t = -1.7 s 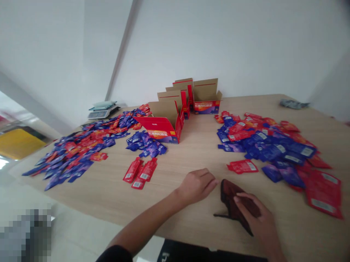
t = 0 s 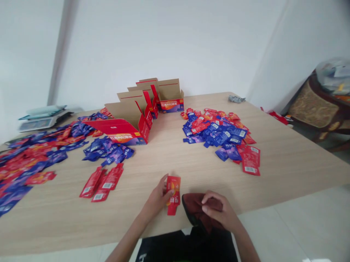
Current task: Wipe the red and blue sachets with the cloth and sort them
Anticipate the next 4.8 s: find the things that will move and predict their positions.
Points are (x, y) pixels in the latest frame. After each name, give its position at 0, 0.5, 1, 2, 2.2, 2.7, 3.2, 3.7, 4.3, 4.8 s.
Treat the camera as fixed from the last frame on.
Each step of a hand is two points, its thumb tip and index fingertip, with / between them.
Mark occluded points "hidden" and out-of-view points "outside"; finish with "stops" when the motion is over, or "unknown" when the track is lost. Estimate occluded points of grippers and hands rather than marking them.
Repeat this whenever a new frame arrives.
dark red-brown cloth: (199, 209) (209, 192) (166, 197) (173, 169) (172, 175) (170, 176) (164, 207) (177, 159) (207, 178) (209, 177)
red sachet: (173, 194) (178, 198) (176, 216) (177, 199) (177, 202) (177, 200) (177, 189) (176, 199) (176, 204) (170, 207)
left hand: (173, 188)/(170, 174) (182, 234)/(185, 221) (177, 237)/(184, 226) (176, 236)/(184, 225) (177, 236)/(184, 226) (177, 235)/(183, 226) (177, 234)/(183, 227) (177, 235)/(183, 224) (179, 236)/(185, 219) (160, 194)/(163, 192)
right hand: (203, 207)/(203, 204) (211, 185)/(213, 181) (170, 202)/(168, 202) (175, 173)/(173, 172) (174, 183)/(171, 179) (174, 179)/(172, 178) (170, 211)/(167, 210) (178, 164)/(177, 162) (208, 177)/(211, 174) (212, 175)/(215, 172)

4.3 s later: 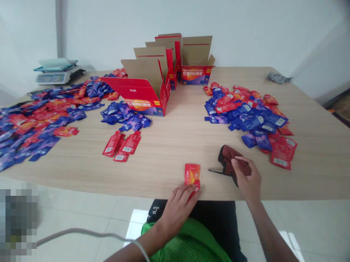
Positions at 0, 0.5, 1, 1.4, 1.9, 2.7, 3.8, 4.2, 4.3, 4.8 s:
dark red-brown cloth: (231, 161) (233, 160) (233, 160) (223, 162) (222, 161) (190, 149) (176, 188) (182, 157) (186, 147) (180, 184)
red sachet: (192, 177) (193, 181) (191, 173) (188, 173) (186, 174) (183, 176) (184, 167) (183, 178) (183, 175) (184, 165)
left hand: (193, 203)/(201, 191) (184, 167)/(186, 165) (192, 175)/(194, 165) (191, 204)/(197, 194) (189, 202)/(196, 193) (185, 203)/(192, 198) (185, 204)/(191, 201) (185, 203)/(193, 198) stops
right hand: (234, 161)/(236, 158) (239, 159)/(240, 156) (237, 159)/(239, 156) (217, 173)/(222, 160) (219, 171)/(220, 164) (190, 157)/(189, 154) (180, 192)/(179, 190) (184, 161)/(183, 160) (186, 153)/(185, 151) (182, 191)/(181, 188)

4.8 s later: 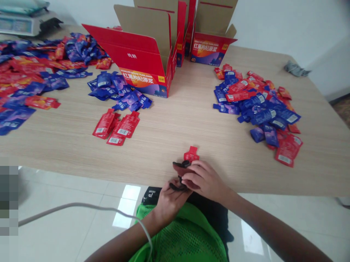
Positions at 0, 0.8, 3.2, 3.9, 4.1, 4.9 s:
dark red-brown cloth: (183, 174) (233, 157) (236, 157) (226, 168) (230, 167) (231, 170)
red sachet: (191, 156) (190, 165) (117, 122) (121, 123) stops
blue sachet: hidden (245, 115) (245, 115) (245, 115) (245, 115) (229, 118)
left hand: (187, 194)/(196, 189) (191, 195)/(195, 181) (122, 138)/(123, 133) (240, 122)/(240, 116) (247, 118)/(243, 113) (239, 112)/(230, 120)
right hand: (185, 181)/(184, 179) (234, 158)/(234, 155) (240, 156)/(236, 157) (229, 168)/(224, 168) (228, 169)/(225, 167) (232, 168)/(228, 168)

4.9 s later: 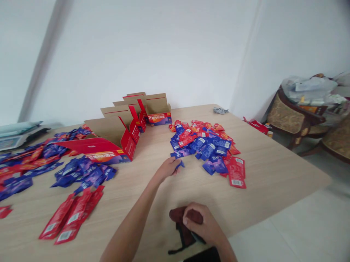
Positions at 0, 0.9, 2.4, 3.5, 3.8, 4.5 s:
dark red-brown cloth: (185, 222) (188, 219) (153, 201) (142, 250) (151, 206) (151, 210)
blue sachet: (178, 165) (158, 231) (158, 230) (160, 218) (159, 234) (159, 236)
left hand: (182, 159)/(181, 166) outside/(148, 261) outside stops
right hand: (184, 220)/(185, 220) (188, 213)/(191, 213) (156, 204)/(154, 204) (148, 250)/(145, 251) (154, 209)/(152, 208) (155, 212)/(152, 212)

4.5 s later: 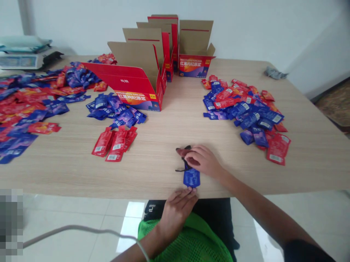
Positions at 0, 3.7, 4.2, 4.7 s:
blue sachet: (192, 176) (110, 110) (109, 122) (122, 121)
left hand: (193, 203)/(199, 198) (113, 109)/(110, 107) (116, 120)/(113, 117) (135, 138)/(137, 133)

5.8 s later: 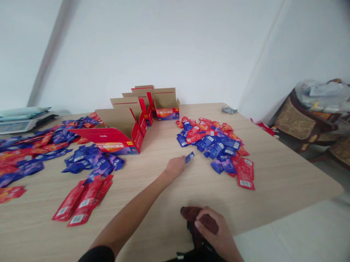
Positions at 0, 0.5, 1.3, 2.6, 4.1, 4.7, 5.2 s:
dark red-brown cloth: (198, 221) (206, 224) (156, 222) (150, 239) (188, 186) (202, 197) (201, 197)
blue sachet: (189, 157) (167, 211) (167, 205) (169, 208) (170, 219) (168, 234) (163, 229)
left hand: (188, 165)/(186, 162) (163, 218)/(161, 199) outside/(171, 255) outside/(171, 256) outside/(173, 247) outside/(166, 254) (155, 211)/(156, 209)
right hand: (197, 223)/(198, 222) (207, 220)/(210, 219) (159, 228)/(158, 226) (157, 237)/(153, 237) (186, 189)/(188, 184) (199, 196)/(204, 193) (199, 196)/(205, 193)

